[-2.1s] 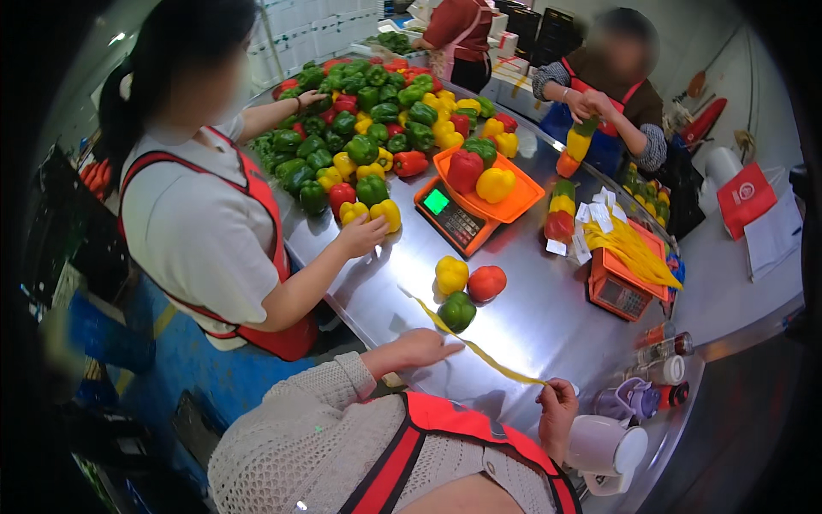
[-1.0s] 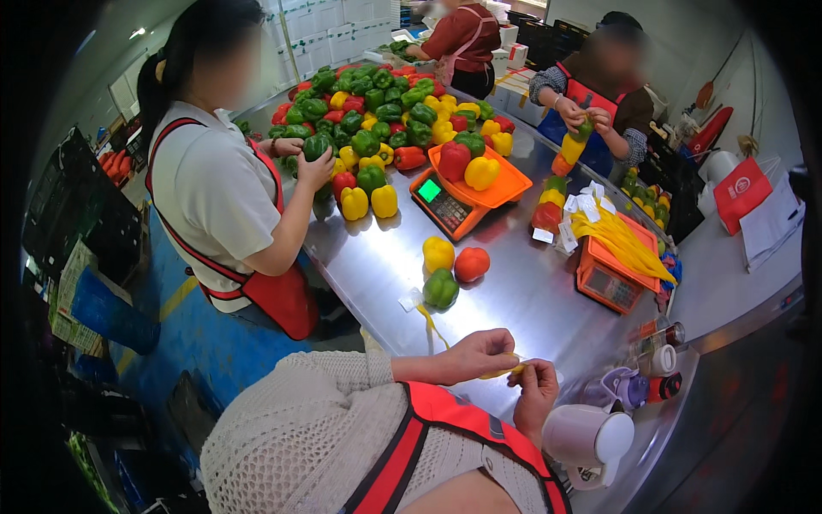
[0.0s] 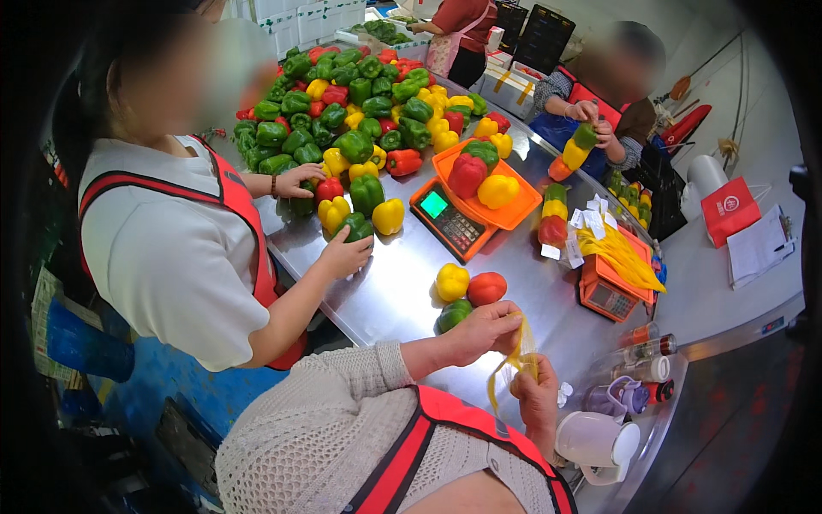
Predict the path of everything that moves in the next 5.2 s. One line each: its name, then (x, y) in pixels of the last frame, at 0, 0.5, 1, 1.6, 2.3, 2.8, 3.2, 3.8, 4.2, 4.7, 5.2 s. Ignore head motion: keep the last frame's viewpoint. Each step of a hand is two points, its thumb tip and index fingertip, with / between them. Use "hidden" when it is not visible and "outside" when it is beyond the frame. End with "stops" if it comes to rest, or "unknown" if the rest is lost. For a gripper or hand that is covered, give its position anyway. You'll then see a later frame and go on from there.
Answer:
yellow mesh bag with white label: (516, 360) (513, 348) (515, 353) (515, 325) (462, 371) (459, 339) (488, 296) (470, 266) (452, 276) (445, 290) (445, 289)
orange-red bell pepper: (487, 289) (487, 289) (487, 289) (487, 289) (487, 289) (487, 289) (483, 295) (469, 264) (452, 272) (449, 283) (447, 283)
yellow bell pepper: (452, 281) (452, 281) (452, 281) (452, 281) (452, 281) (452, 281) (452, 281) (452, 281) (443, 291) (433, 301) (435, 303)
left hand: (522, 315)/(524, 324) (514, 315)/(517, 319) (506, 318)/(506, 321) (512, 300)/(518, 298) (463, 345)/(464, 349) (455, 314)/(452, 315) (486, 269)/(482, 268) (470, 239)/(468, 244) (441, 251)/(441, 253) (428, 260)/(435, 265) (432, 263)/(431, 273)
right hand: (520, 369)/(522, 362) (533, 360)/(529, 355) (532, 358)/(529, 349) (529, 342)/(523, 333) (482, 363)/(477, 363) (482, 336)/(479, 343) (500, 293)/(499, 291) (492, 267)/(491, 259) (478, 268)/(472, 266) (463, 274)/(458, 279) (462, 274)/(456, 280)

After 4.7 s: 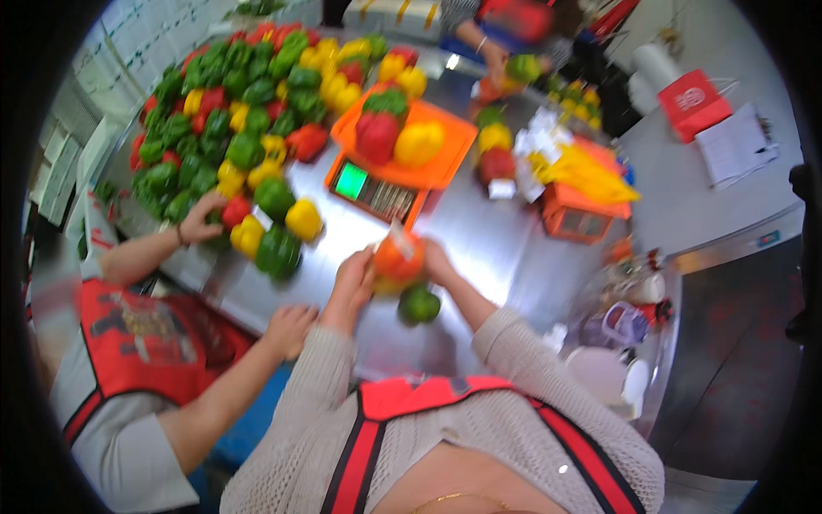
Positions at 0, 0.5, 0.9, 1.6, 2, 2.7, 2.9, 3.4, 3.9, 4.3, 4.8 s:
yellow mesh bag with white label: (398, 267) (398, 266) (422, 250) (430, 294) (426, 290) (453, 274) (471, 288) (607, 331) (572, 398) (574, 375) (549, 392)
orange-red bell pepper: (399, 257) (399, 256) (426, 241) (443, 285) (438, 284) (472, 269) (495, 295) (586, 396) (560, 457) (572, 412) (552, 430)
yellow bell pepper: (389, 284) (392, 285) (409, 273) (416, 304) (413, 301) (437, 286) (456, 290) (615, 387) (575, 431) (575, 402) (553, 417)
green bell pepper: (419, 305) (419, 305) (419, 305) hidden hidden hidden (443, 281) (659, 341) (613, 401) (606, 391) (579, 404)
left hand: (368, 244)/(378, 245) (373, 246)/(376, 257) (386, 227)/(386, 240) (396, 279)/(397, 294) (390, 286)/(385, 294) (414, 268)/(412, 284) (437, 254)/(432, 270) (624, 298)/(607, 302) (562, 365)/(578, 370) (589, 357)/(641, 313) (617, 350)/(626, 345)
right hand: (412, 243)/(408, 248) (411, 242)/(406, 249) (432, 224)/(423, 224) (434, 271)/(425, 270) (434, 269)/(423, 270) (456, 269)/(451, 258) (476, 263)/(470, 255) (680, 248)/(675, 247) (623, 354)/(644, 357) (611, 362)/(628, 365) (567, 350)/(575, 319)

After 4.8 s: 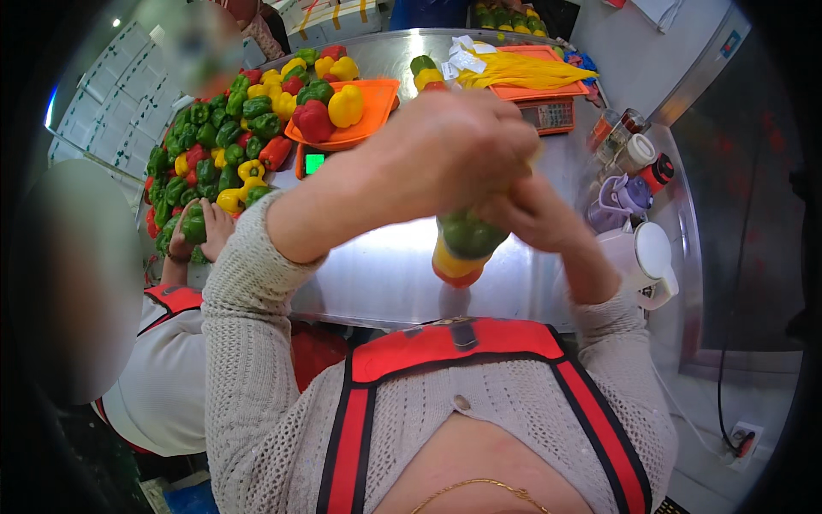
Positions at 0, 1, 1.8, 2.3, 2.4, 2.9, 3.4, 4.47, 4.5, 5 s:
yellow mesh bag with white label: (465, 244) (478, 251) (460, 263) (452, 262) (453, 261) (460, 253) (476, 230) (478, 243) stops
orange-red bell pepper: (457, 275) hidden hidden (429, 284) (429, 284) (451, 276) (487, 263) hidden hidden hidden
yellow bell pepper: (457, 261) hidden (455, 267) (446, 265) (446, 264) (453, 260) (484, 253) (475, 272) (474, 272) (474, 262)
green bell pepper: (471, 231) (482, 247) (485, 245) (484, 245) (482, 244) (477, 239) (477, 215) (486, 236) (485, 237) (480, 228)
left hand: (511, 166)/(515, 153) (482, 271)/(470, 233) (447, 297)/(435, 252) (436, 299)/(432, 247) (438, 299)/(430, 248) (462, 281)/(448, 238) (490, 249)/(462, 169) (489, 231)/(484, 214) (487, 231)/(482, 214) (470, 213)/(472, 207)
right hand: (476, 197)/(467, 163) (512, 216)/(503, 220) (517, 214)/(510, 216) (518, 209)/(510, 214) (514, 208)/(507, 214) (508, 205)/(500, 210) (467, 173)/(457, 184) (504, 183)/(502, 195) (504, 176)/(503, 191) (489, 212)/(471, 186)

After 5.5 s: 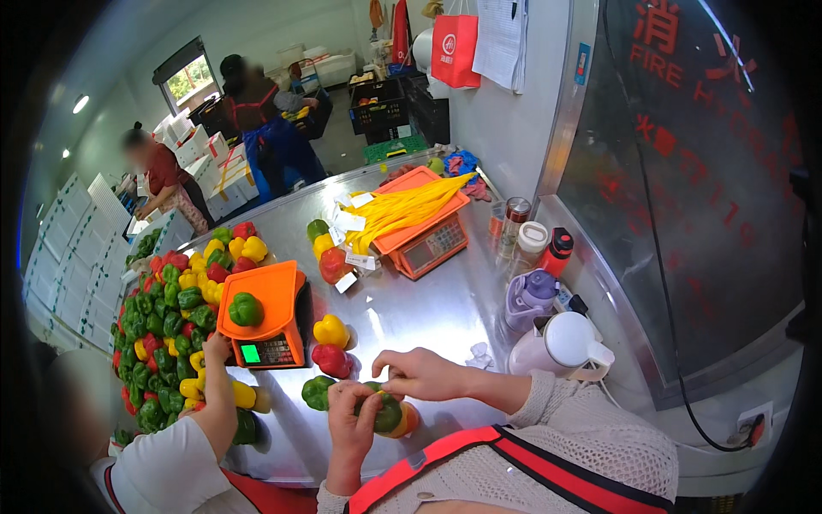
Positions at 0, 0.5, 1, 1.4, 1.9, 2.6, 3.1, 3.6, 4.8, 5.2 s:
yellow mesh bag with white label: (393, 415) (386, 414) (383, 410) (388, 408) (383, 411) (385, 410) (400, 416) (403, 413) (365, 417) (362, 413)
orange-red bell pepper: (410, 419) hidden hidden hidden hidden hidden hidden hidden (388, 435) (387, 431)
yellow bell pepper: (398, 423) (389, 431) (388, 430) (392, 428) (389, 432) (391, 429) hidden hidden (374, 426) (372, 423)
green bell pepper: (384, 411) (384, 405) (380, 399) (385, 399) (383, 402) (384, 403) (402, 410) (404, 408) (352, 406) (348, 402)
left hand: (373, 396)/(372, 397) (374, 385)/(374, 388) (378, 385)/(375, 385) (387, 390)/(379, 386) (384, 385)/(377, 381) (380, 391)/(373, 387) (396, 405)/(402, 391) (390, 407)/(388, 399) (347, 397)/(349, 401) (346, 394)/(345, 398)
right hand: (387, 389)/(375, 374) (387, 376)/(368, 359) (389, 349)/(377, 350) (390, 372)/(381, 361) (385, 374)/(368, 363) (381, 379)/(364, 366) (382, 377)/(382, 378) (387, 377)/(383, 374) (359, 403)/(350, 395) (361, 404)/(343, 395)

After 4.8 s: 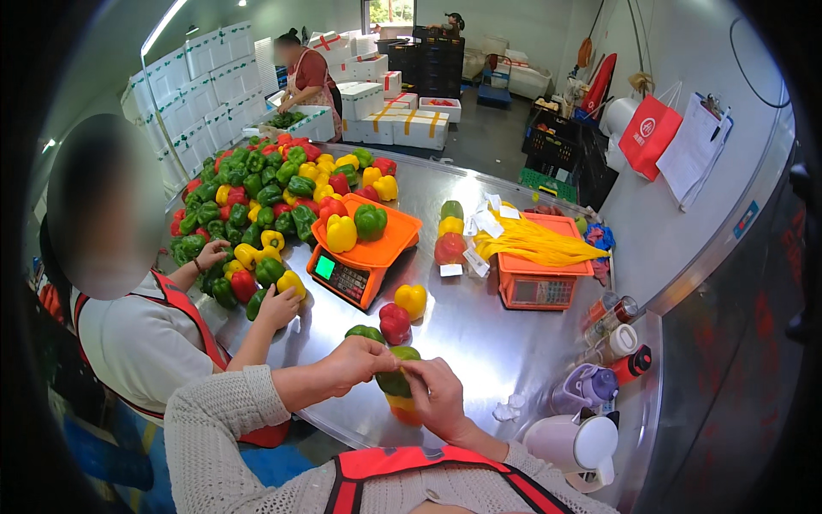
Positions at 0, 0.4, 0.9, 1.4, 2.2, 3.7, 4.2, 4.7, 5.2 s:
yellow mesh bag with white label: (401, 388) (400, 383) (406, 390) (410, 395) (413, 399) (412, 404) (412, 401) (409, 401) (407, 381)
green bell pepper: (398, 373) (396, 366) (403, 374) (411, 383) (414, 386) (402, 396) (407, 390) (407, 386) (411, 361)
left hand: (398, 362)/(396, 366) (398, 359)/(393, 361) (401, 375)/(397, 371) (407, 371)/(407, 366) (409, 369)/(411, 368) (411, 391)/(414, 383) (414, 384)/(415, 377) (406, 385)/(407, 376) (408, 393)/(389, 340)
right hand: (407, 374)/(407, 364) (407, 376)/(401, 358) (411, 366)/(409, 356) (419, 373)/(421, 365) (421, 374)/(417, 364) (428, 366)/(433, 353) (425, 365)/(435, 356) (420, 366)/(429, 357) (436, 344)/(433, 333)

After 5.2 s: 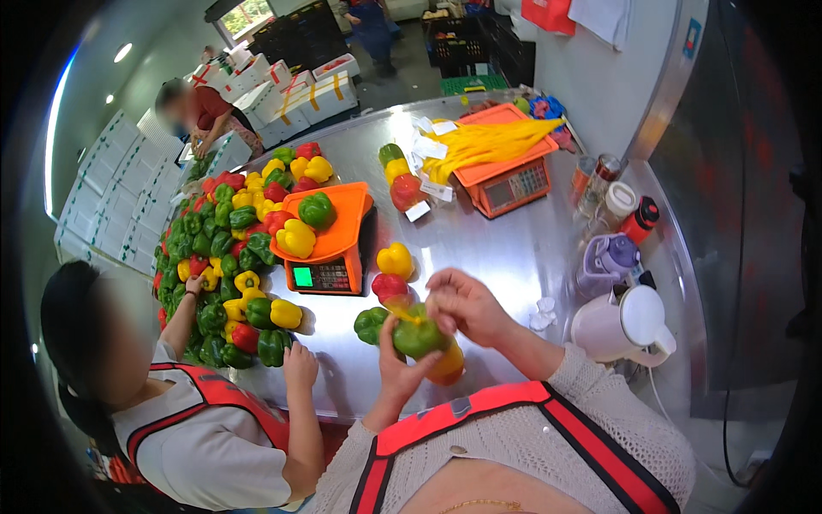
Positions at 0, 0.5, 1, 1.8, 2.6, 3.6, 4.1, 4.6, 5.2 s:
yellow mesh bag with white label: (430, 347) (451, 294) (403, 177) hidden (439, 115) stops
orange-red bell pepper: (448, 373) (453, 341) (421, 208) hidden hidden hidden hidden hidden hidden
yellow bell pepper: (441, 359) (452, 299) (402, 175) hidden hidden (438, 119) stops
green bell pepper: (419, 333) (440, 246) (382, 153) (439, 109) stops
yellow mesh bag with white label: hidden hidden hidden hidden hidden (458, 162) (491, 36) (395, 348) (441, 361)
left hand: (439, 355)/(394, 314) (427, 277)/(404, 251) (431, 353)/(433, 345) (439, 361)/(441, 355) (460, 374)/(456, 365) (460, 366)/(454, 359) (452, 358)/(448, 348) (313, 364)/(324, 362) (400, 402)/(387, 403)
right hand: (437, 297)/(429, 288) (459, 322)/(454, 285) (407, 176)/(416, 168) (442, 331)/(439, 321) (471, 176)/(469, 172) (464, 165)/(462, 164) (491, 38)/(488, 40) (422, 344)/(421, 341) (468, 316)/(461, 309)

